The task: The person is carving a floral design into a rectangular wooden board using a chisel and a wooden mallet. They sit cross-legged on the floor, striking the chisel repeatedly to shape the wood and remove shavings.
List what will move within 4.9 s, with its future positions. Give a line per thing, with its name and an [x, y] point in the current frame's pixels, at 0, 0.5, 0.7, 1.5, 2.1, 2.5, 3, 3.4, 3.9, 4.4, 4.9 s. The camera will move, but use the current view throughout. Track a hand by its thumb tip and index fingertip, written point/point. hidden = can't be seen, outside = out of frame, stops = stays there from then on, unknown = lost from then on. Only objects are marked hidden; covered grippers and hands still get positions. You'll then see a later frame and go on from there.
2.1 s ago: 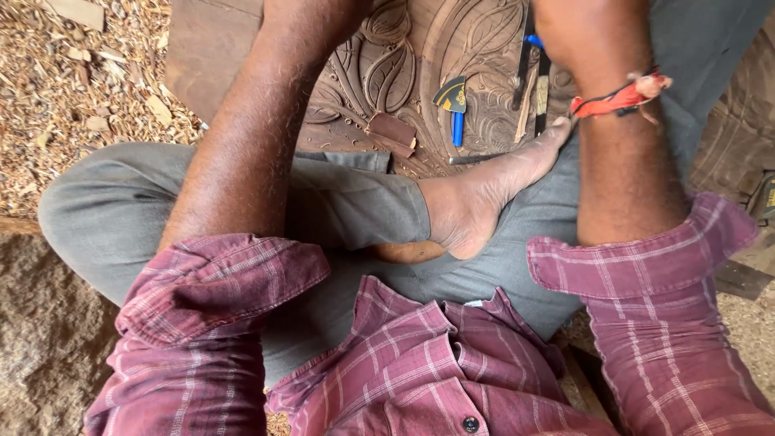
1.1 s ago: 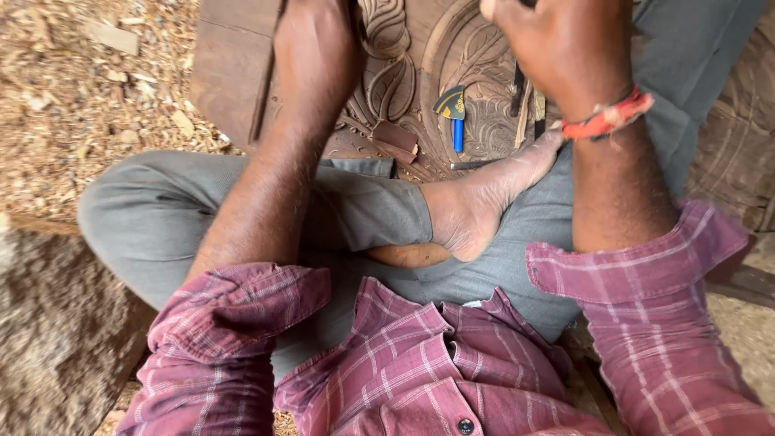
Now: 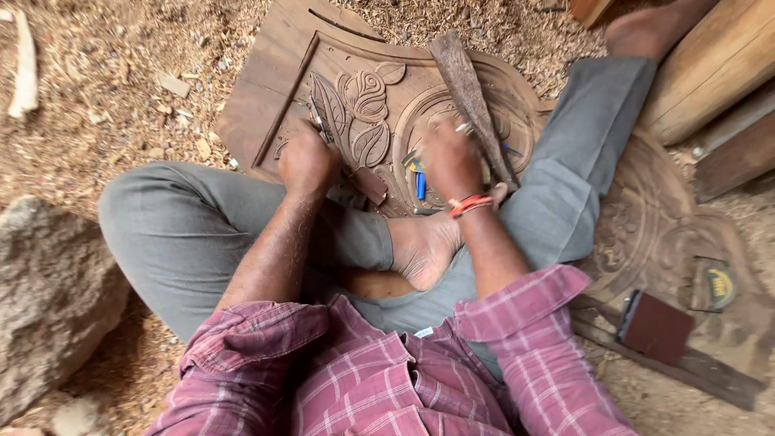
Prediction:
thin metal chisel: [317, 119] [335, 113] stops
yellow and green printed sandpaper scrap: [413, 160] [403, 124] [378, 105] hidden hidden hidden hidden hidden [436, 125] stops
small reddish-brown sandpaper piece: [369, 185] [369, 185] [369, 185] [369, 185] [369, 185] [369, 185] [369, 185] [387, 176] [391, 131] [381, 138] hidden
left hand: [323, 146]/[306, 132] [333, 130]/[327, 136] [359, 145]/[344, 148] [369, 149]/[366, 151] [374, 152]/[371, 157] [371, 156]/[368, 161] [372, 147]/[359, 144] [397, 169]/[396, 156] [399, 134]/[388, 136] [386, 126]/[388, 125] outside
right hand: [427, 151]/[426, 120] [386, 110]/[391, 105] [361, 85]/[365, 81] [358, 76]/[368, 73] [354, 74]/[360, 65] [354, 69]/[358, 56] [436, 81]/[441, 78] [435, 125]/[435, 115] [403, 145]/[401, 137] [396, 145]/[397, 120] [388, 52]/[372, 43]

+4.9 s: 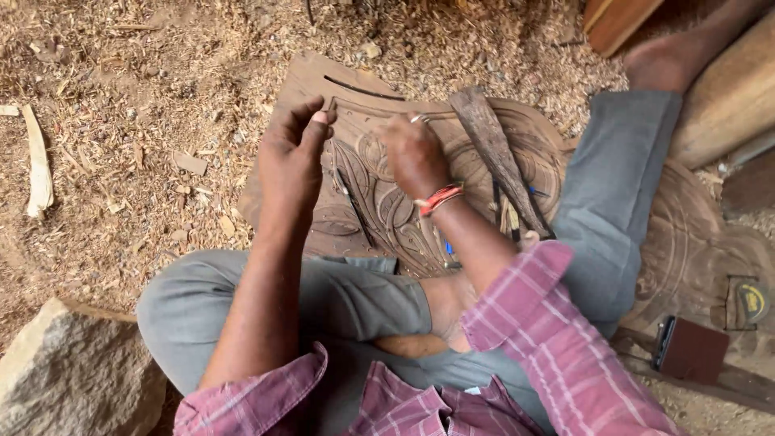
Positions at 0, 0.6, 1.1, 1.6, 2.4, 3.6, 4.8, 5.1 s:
left hand: [322, 118]/[320, 101] [318, 109]/[319, 93] [302, 124]/[302, 109] [281, 120]/[281, 101] [305, 120]/[304, 104] [322, 121]/[323, 102] stops
right hand: [393, 142]/[376, 135] [376, 160]/[356, 140] [382, 97]/[380, 84] [531, 128]/[520, 130] [397, 175]/[379, 150] [384, 151]/[377, 135] [390, 150]/[382, 142] [394, 159]/[383, 143]

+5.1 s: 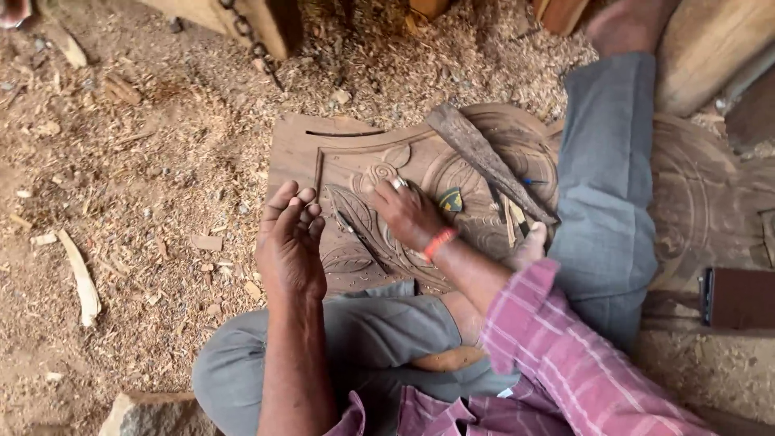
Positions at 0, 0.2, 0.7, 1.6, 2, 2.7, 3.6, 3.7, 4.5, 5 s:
small reddish-brown sandpaper piece: hidden hidden hidden [422, 228] [361, 210] hidden hidden hidden [261, 215] [247, 202]
left hand: [295, 200]/[292, 183] [295, 199]/[294, 183] [294, 198]/[292, 181] [420, 234]/[428, 217] [369, 210]/[367, 210] [394, 200]/[379, 203] [316, 196]/[306, 203] [285, 207]/[285, 213] [253, 216]/[253, 209] [235, 203]/[234, 193]
right hand: [386, 202]/[370, 192] [376, 192]/[362, 183] [379, 207]/[363, 198] [433, 224]/[427, 222] [458, 197]/[455, 197] [461, 194]/[458, 199] [535, 207]/[540, 195] [562, 218]/[580, 203] [572, 260]/[599, 237] [506, 264]/[523, 234]

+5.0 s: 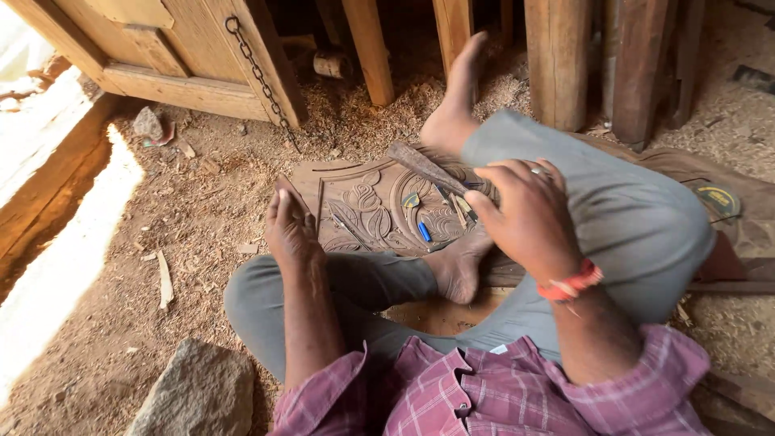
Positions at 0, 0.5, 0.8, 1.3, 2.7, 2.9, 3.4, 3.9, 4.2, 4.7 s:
small reddish-brown sandpaper piece: [291, 194] [300, 118] [333, 169] [349, 203] [400, 211] [415, 205] hidden hidden hidden hidden
left hand: [283, 192]/[282, 189] [293, 120]/[297, 109] [336, 167]/[327, 172] [355, 195]/[340, 206] [394, 205]/[388, 213] [415, 208]/[408, 214] [287, 170]/[281, 165] [299, 167]/[295, 165] [304, 171]/[299, 169] [305, 172]/[299, 168]
right hand: [470, 196]/[480, 175] [410, 234]/[428, 230] [414, 250]/[432, 249] [402, 254]/[407, 254] [407, 211]/[401, 206] [411, 196]/[407, 201] [402, 209]/[389, 208] stops

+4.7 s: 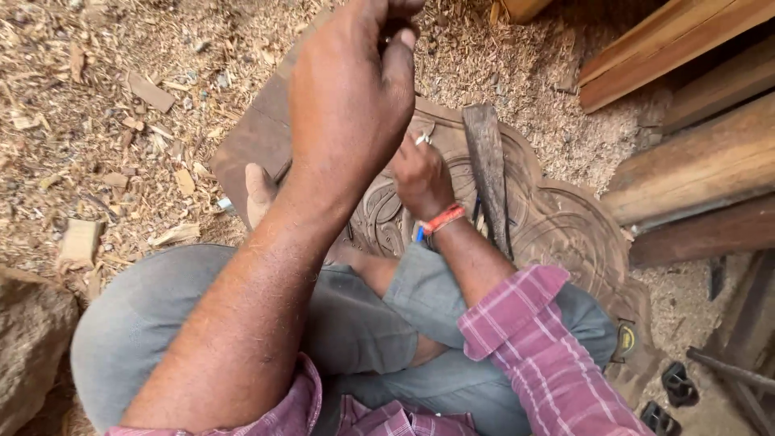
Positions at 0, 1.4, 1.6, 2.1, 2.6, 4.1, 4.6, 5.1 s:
thin metal chisel: [350, 230] [350, 230] [350, 230] [350, 230] hidden [326, 224] [386, 66] [349, 106]
left hand: [403, 34]/[402, 12] [401, 56]/[405, 33] [402, 52]/[403, 33] [408, 58]/[410, 40] [400, 61]/[412, 37] [314, 178]/[306, 173] [372, 94]/[366, 88] [343, 140]/[338, 140]
right hand: [405, 149]/[395, 133] [405, 166]/[403, 172] [408, 163]/[401, 165] [403, 174]/[395, 172] [396, 176]/[391, 175] [379, 150]/[363, 130] [382, 161]/[380, 142] [384, 154]/[378, 128]

